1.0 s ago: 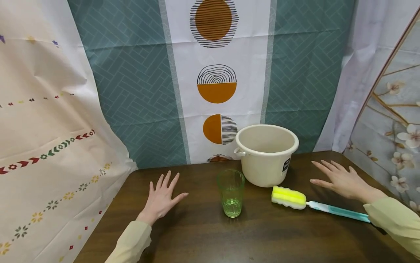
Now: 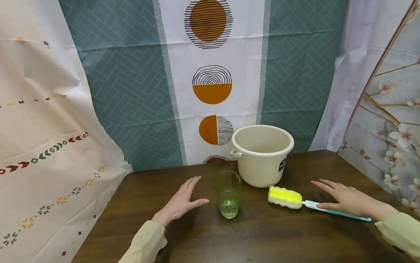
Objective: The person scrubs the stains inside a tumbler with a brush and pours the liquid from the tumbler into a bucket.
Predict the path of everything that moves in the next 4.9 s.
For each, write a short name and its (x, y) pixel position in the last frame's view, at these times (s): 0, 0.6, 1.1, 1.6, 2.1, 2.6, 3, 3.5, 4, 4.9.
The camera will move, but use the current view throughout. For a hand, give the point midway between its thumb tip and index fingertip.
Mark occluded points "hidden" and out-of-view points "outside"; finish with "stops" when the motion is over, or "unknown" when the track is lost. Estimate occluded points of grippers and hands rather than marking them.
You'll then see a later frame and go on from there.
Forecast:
yellow sponge brush with teal handle: (314, 205) (314, 205) (314, 205) (314, 205) (314, 205) (314, 205) (315, 205) (315, 202) (314, 196) (310, 188)
left hand: (199, 190) (209, 189) (215, 190) (221, 192) stops
right hand: (317, 194) (320, 203) (322, 206) (324, 208) (324, 211) (324, 212) (325, 212) (327, 208) (325, 201) (319, 192)

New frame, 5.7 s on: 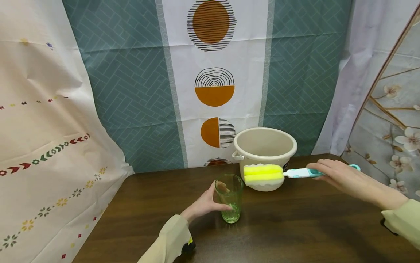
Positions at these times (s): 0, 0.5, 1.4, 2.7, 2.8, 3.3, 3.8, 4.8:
yellow sponge brush with teal handle: (301, 173) (287, 163) (271, 160) (250, 159) (249, 160) (240, 162) (236, 166) (235, 176)
right hand: (310, 176) (297, 165) (278, 155) (255, 152) (252, 151) (240, 157) (235, 160) (233, 170)

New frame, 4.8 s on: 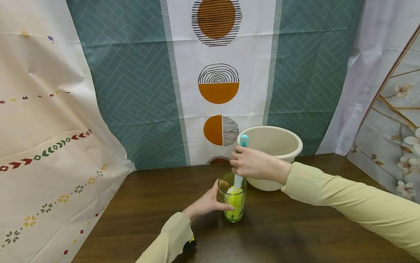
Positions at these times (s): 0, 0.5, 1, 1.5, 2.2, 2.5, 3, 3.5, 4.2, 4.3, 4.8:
yellow sponge brush with teal handle: (239, 176) (239, 177) (239, 173) (238, 170) (240, 169) (240, 167) (241, 163) (241, 162) (243, 160) stops
right hand: (237, 169) (238, 169) (238, 165) (236, 161) (239, 162) (239, 161) (240, 157) (241, 155) (244, 153) (244, 152) (244, 149)

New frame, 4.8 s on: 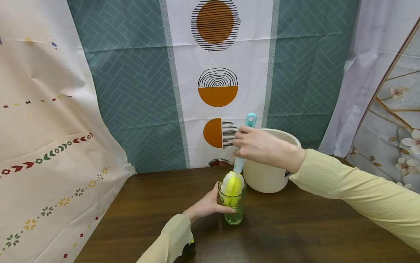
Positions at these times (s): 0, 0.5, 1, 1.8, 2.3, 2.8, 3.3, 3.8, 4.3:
right hand: (243, 150) (243, 148) (244, 147) (243, 151) (242, 148) (244, 144) (248, 145) (250, 146) (245, 148)

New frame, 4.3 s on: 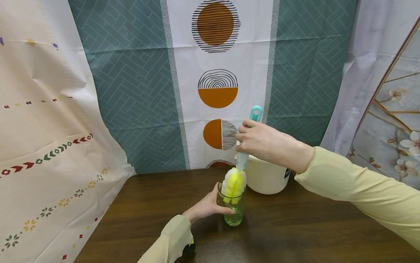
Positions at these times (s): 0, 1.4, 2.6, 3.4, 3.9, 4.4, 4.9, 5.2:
yellow sponge brush with teal handle: (243, 156) (239, 165) (236, 177) (236, 179) (236, 179) (237, 175) stops
right hand: (245, 149) (239, 158) (236, 169) (235, 172) (236, 171) (236, 168) (234, 166) (233, 165)

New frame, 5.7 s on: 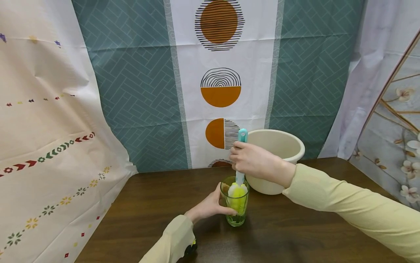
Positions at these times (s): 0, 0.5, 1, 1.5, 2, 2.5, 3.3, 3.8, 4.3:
yellow sponge brush with teal handle: (240, 172) (242, 169) (241, 167) (242, 165) (245, 164) (246, 159) (248, 157) stops
right hand: (239, 164) (241, 162) (240, 159) (243, 156) (245, 158) (247, 154) (250, 151) stops

